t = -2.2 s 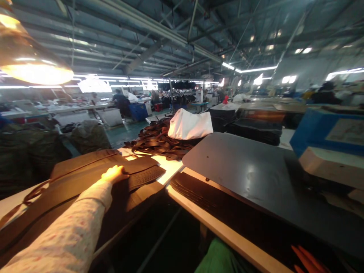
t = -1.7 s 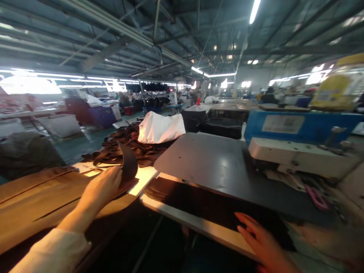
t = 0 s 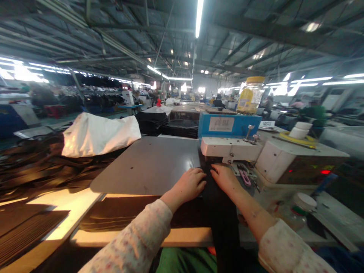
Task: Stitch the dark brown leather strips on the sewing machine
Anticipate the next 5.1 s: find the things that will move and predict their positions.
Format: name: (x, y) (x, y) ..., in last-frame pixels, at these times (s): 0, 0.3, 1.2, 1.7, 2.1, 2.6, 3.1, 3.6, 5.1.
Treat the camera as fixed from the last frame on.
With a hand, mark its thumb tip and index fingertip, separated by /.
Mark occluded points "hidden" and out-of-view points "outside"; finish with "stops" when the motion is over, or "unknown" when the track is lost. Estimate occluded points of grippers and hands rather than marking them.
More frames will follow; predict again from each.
dark brown leather strip: (222, 212) (222, 212) (221, 207) (218, 203) (216, 199) (214, 195) (212, 189) (209, 183) (188, 147)
left hand: (207, 182)/(208, 177) (206, 181)/(208, 176) (206, 177)/(207, 172) (206, 177)/(208, 172) (207, 177)/(208, 172) (206, 176)/(207, 171) (206, 177)/(207, 171) (206, 177)/(208, 171) (190, 167)/(191, 163)

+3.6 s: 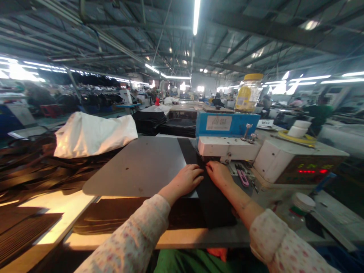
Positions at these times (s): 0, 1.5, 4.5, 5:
dark brown leather strip: (206, 184) (185, 147) hidden hidden
left hand: (203, 177)/(205, 172) (187, 167)/(188, 163) outside unknown
right hand: (207, 166)/(206, 167) (210, 174)/(206, 171) (201, 232)/(196, 225) unknown

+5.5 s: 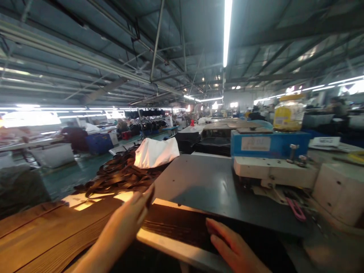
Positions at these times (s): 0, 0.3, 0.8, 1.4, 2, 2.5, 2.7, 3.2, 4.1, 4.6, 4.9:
dark brown leather strip: (97, 231) (220, 201) (257, 234) (260, 241) (264, 240) (265, 238) (265, 238) (264, 235) (258, 229) (255, 224) (253, 221)
left hand: (154, 212)/(164, 193) (222, 239)/(230, 212) (235, 206)/(238, 198) (241, 200)/(243, 194) unknown
right hand: (213, 239)/(206, 221) (227, 208)/(217, 212) (252, 208)/(264, 223) (248, 192)/(248, 189) (248, 189)/(243, 185) (248, 188)/(243, 184) stops

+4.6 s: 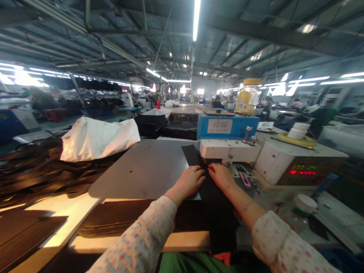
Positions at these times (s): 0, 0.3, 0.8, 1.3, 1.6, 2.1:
dark brown leather strip: (215, 201) (213, 198) (211, 194) (208, 186) (206, 180) (195, 159)

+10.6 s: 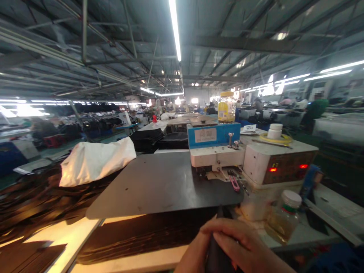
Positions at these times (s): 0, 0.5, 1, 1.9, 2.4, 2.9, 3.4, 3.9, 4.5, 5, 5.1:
dark brown leather strip: (216, 250) (198, 230) (210, 222) (210, 220) (211, 217) (211, 216) (211, 217) (210, 216) (209, 213) stops
right hand: (218, 235)/(205, 226) (206, 206)/(201, 207) (205, 187)/(202, 185) (203, 181)/(200, 178) (202, 179)/(199, 176) stops

